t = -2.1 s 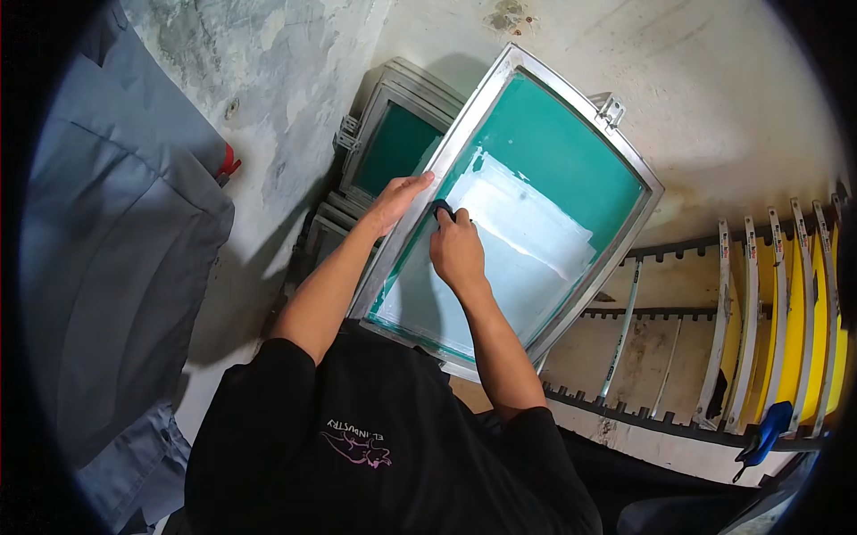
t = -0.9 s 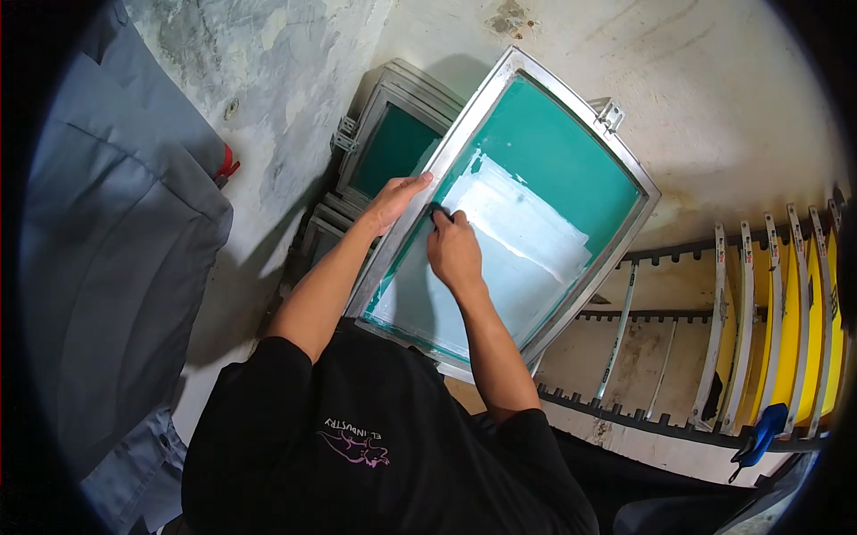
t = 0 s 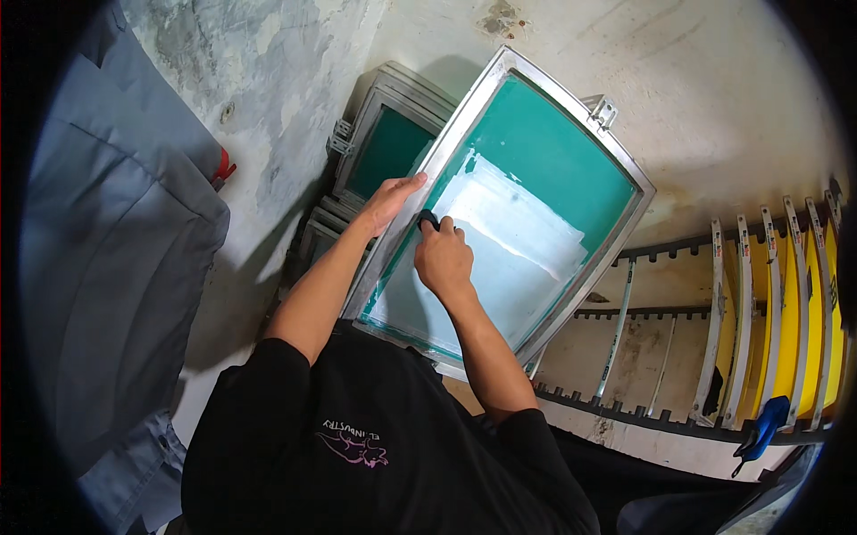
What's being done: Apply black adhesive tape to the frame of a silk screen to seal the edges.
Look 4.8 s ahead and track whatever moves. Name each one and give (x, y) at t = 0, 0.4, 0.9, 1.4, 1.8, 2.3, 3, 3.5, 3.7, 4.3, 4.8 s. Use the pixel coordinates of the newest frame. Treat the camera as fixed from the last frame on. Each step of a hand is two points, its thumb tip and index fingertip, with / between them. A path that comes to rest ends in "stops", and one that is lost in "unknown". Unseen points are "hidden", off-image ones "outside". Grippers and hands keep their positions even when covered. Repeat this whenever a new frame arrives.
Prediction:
small black cloth: (427, 218) (430, 214) (423, 232) (437, 218) (423, 231) (423, 229) (424, 226) (421, 231) (423, 227) (419, 234) (419, 239)
left hand: (422, 175)/(430, 189) (422, 174)/(430, 187) (422, 174)/(430, 190) (423, 176)/(423, 188) (423, 175)/(425, 192) (419, 184)/(416, 196) stops

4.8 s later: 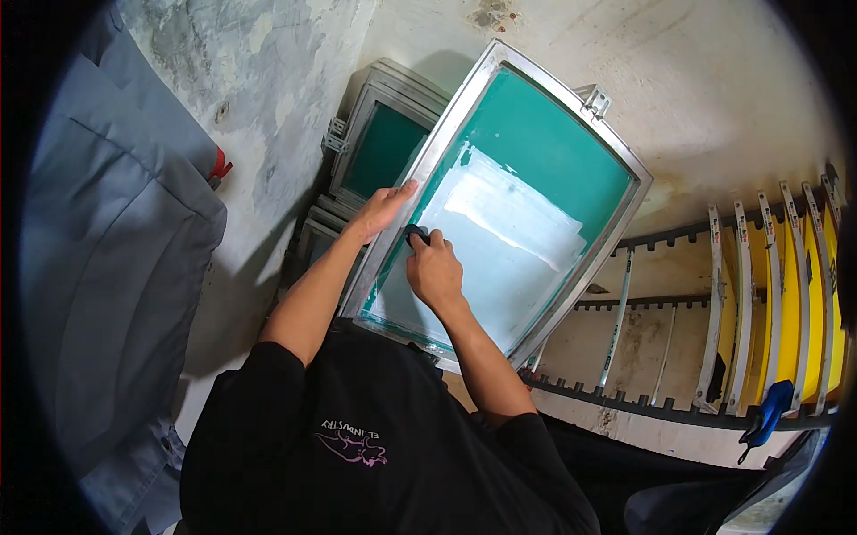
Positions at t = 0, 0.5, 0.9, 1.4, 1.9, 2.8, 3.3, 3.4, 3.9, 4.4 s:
small black cloth: (416, 234) (421, 226) (418, 228) (417, 234) (419, 229) (407, 241) (413, 229) (412, 232) (487, 289) (609, 364)
left hand: (413, 181)/(412, 196) (413, 181)/(414, 194) (413, 181)/(414, 196) (413, 180)/(411, 195) (413, 181)/(413, 193) (413, 180)/(412, 194) (413, 180)/(415, 195) (412, 179)/(414, 194) (407, 180)/(404, 188) (381, 174)/(386, 185)
right hand: (417, 257)/(414, 237) (420, 251)/(417, 231) (418, 253)/(415, 234) (419, 254)/(415, 236) (420, 251)/(417, 233) (405, 264)/(408, 247) (408, 256)/(411, 238) (408, 257)/(411, 240) (502, 283)/(484, 269) (620, 370)/(624, 358)

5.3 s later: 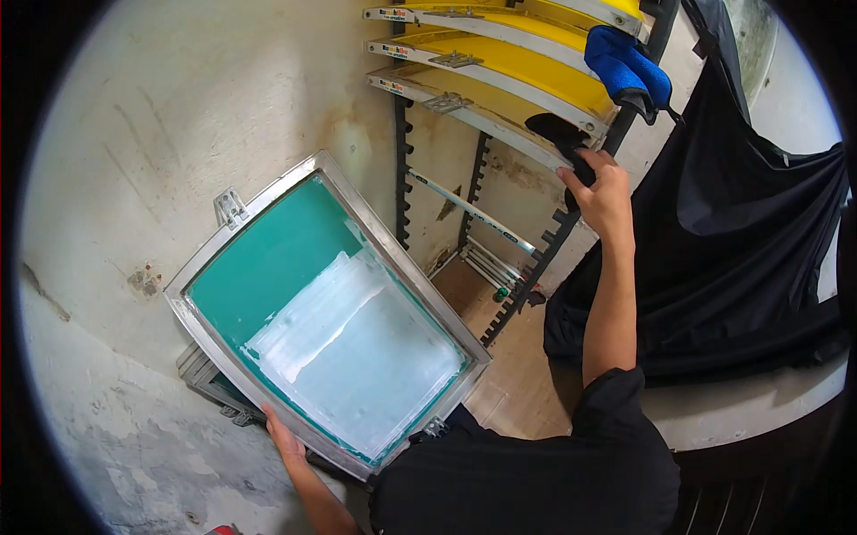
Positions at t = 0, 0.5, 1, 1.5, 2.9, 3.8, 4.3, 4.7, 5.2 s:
aluminium silk screen frame with green and white mesh: (328, 314) (328, 314) (325, 314) (322, 316) (326, 334) (355, 342) (357, 344) (356, 355) (342, 363)
small black cloth: (578, 167) (582, 173) (527, 265) (449, 293) (488, 337) (343, 513) (379, 495) (430, 471) (501, 394)
left hand: (260, 406)/(273, 398) (261, 405)/(274, 396) (261, 405)/(272, 396) (267, 401)/(276, 393) (282, 428)/(271, 423) (303, 456)/(297, 437) (312, 455)/(296, 444) (307, 452)/(298, 446) (307, 463)/(294, 455)
right hand: (564, 171)/(580, 152) (563, 172)/(575, 161) (537, 260)/(524, 228) (451, 293)/(448, 285) (470, 319)/(473, 317) (337, 471)/(329, 466) (391, 490)/(380, 490) (434, 461)/(423, 462) (498, 378)/(493, 370)

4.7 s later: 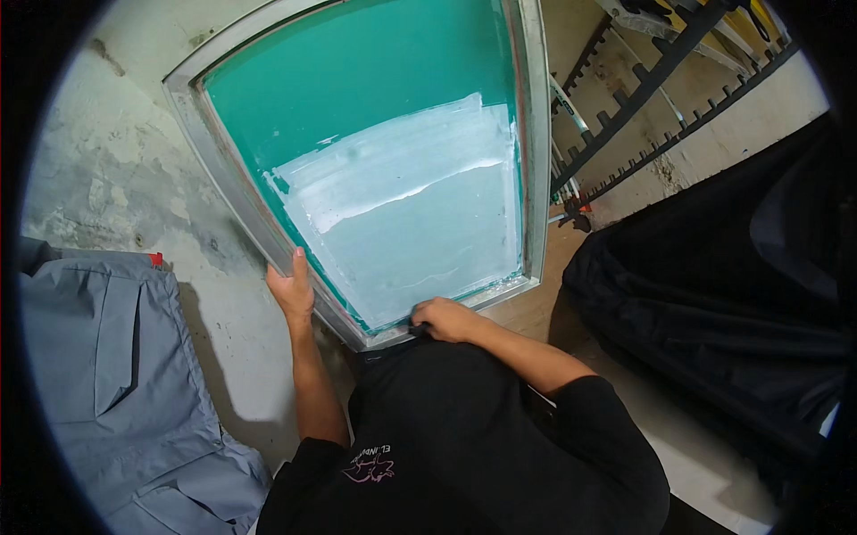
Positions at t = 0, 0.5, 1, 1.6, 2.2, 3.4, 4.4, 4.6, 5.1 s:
aluminium silk screen frame with green and white mesh: (391, 163) (374, 169) (379, 156) (373, 158) (370, 160) (424, 203) (467, 269) (453, 259) (396, 212)
small black cloth: (419, 325) (531, 244) (607, 32) (624, 4) (611, 11) stops
left hand: (297, 249)/(292, 245) (292, 263)/(284, 255) (292, 267)/(283, 258) (295, 279)/(281, 268) (294, 279)/(282, 270) (363, 292)/(356, 283) (377, 315)/(361, 299) (361, 323)/(342, 311) (317, 353)/(298, 360)
right hand: (431, 329)/(419, 325) (535, 246)/(532, 234) (597, 51)/(610, 30) (603, 20)/(609, 18) (574, 75)/(598, 54) (552, 220)/(575, 203) (472, 244)/(474, 241) (438, 239)/(442, 236) (458, 211)/(486, 168)

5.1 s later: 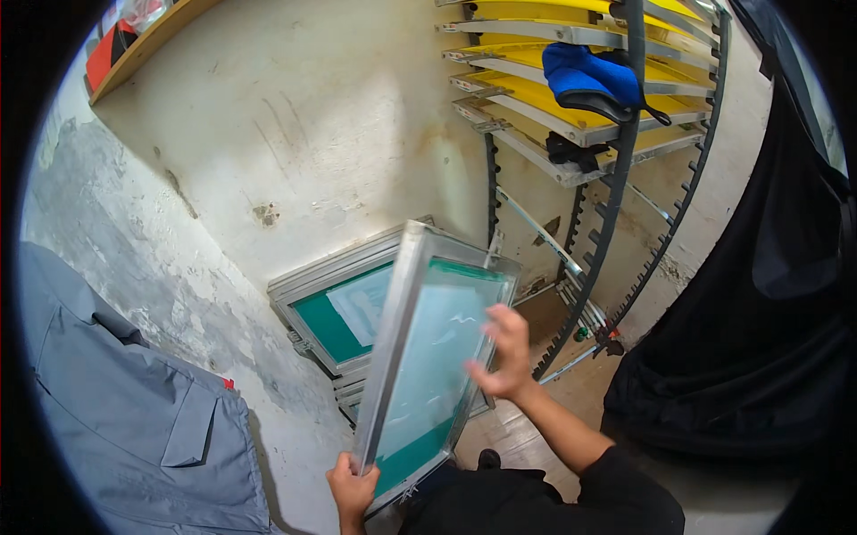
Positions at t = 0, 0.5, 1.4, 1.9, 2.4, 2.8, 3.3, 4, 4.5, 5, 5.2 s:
aluminium silk screen frame with green and white mesh: (431, 361) (386, 330) (437, 313) (458, 303) (461, 310) (469, 314) (460, 312) (411, 282) (405, 264) (379, 274) (375, 274)
left hand: (371, 465)/(356, 469) (336, 437)/(320, 419) (349, 338)/(352, 337) (372, 303)/(377, 307) (378, 297)/(384, 303) (360, 336)/(361, 338) (355, 337)/(355, 344) (333, 257)/(334, 265) (334, 224)/(332, 235) (264, 293)/(277, 282) (279, 337)/(298, 319)
right hand: (473, 359)/(487, 327) (509, 363)/(493, 369) (520, 396)/(513, 405) (509, 406)/(500, 419) (506, 412)/(503, 414) (509, 420)/(502, 418) (503, 418)/(496, 415) (458, 374)/(455, 369) (423, 350)/(430, 340) (419, 359)/(420, 347) (419, 362)/(417, 350)

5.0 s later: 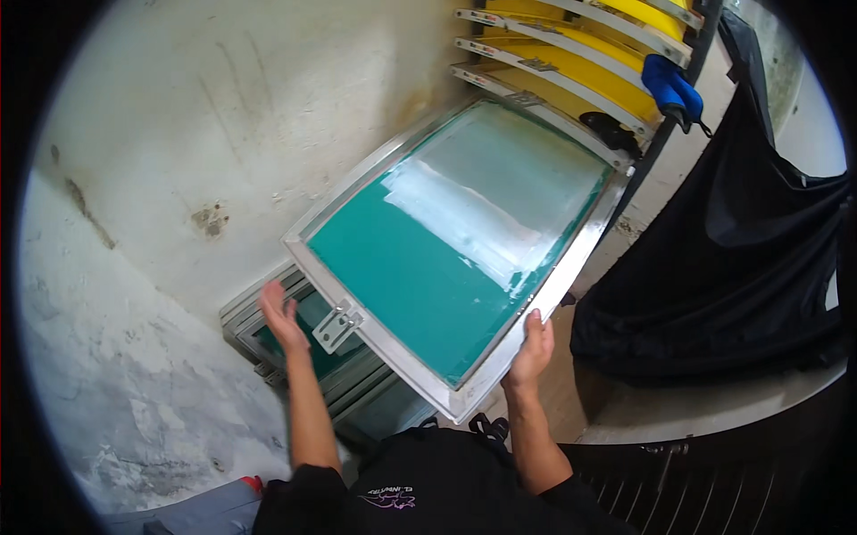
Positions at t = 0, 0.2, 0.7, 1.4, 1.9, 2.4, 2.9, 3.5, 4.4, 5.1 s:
aluminium silk screen frame with green and white mesh: (459, 234) (454, 235) (465, 232) (479, 232) (532, 243) (550, 240) (563, 221) (579, 223) (592, 224) (613, 228)
left hand: (262, 295)/(271, 279) (307, 348)/(319, 319) (376, 335)/(349, 305) (381, 333)/(347, 287) (451, 340)/(414, 292) (483, 314)/(475, 296) (526, 255)/(501, 225) (557, 243)/(526, 208) (580, 224)/(540, 189) (595, 223)/(540, 202)
right hand: (535, 312)/(524, 303) (539, 314)/(525, 306) (520, 316)/(508, 312) (578, 416)/(566, 416) (614, 402)/(603, 405) (623, 398)/(613, 404) (627, 401)/(620, 407) (625, 415)/(617, 420) (621, 424)/(613, 430) (608, 441)/(599, 445)

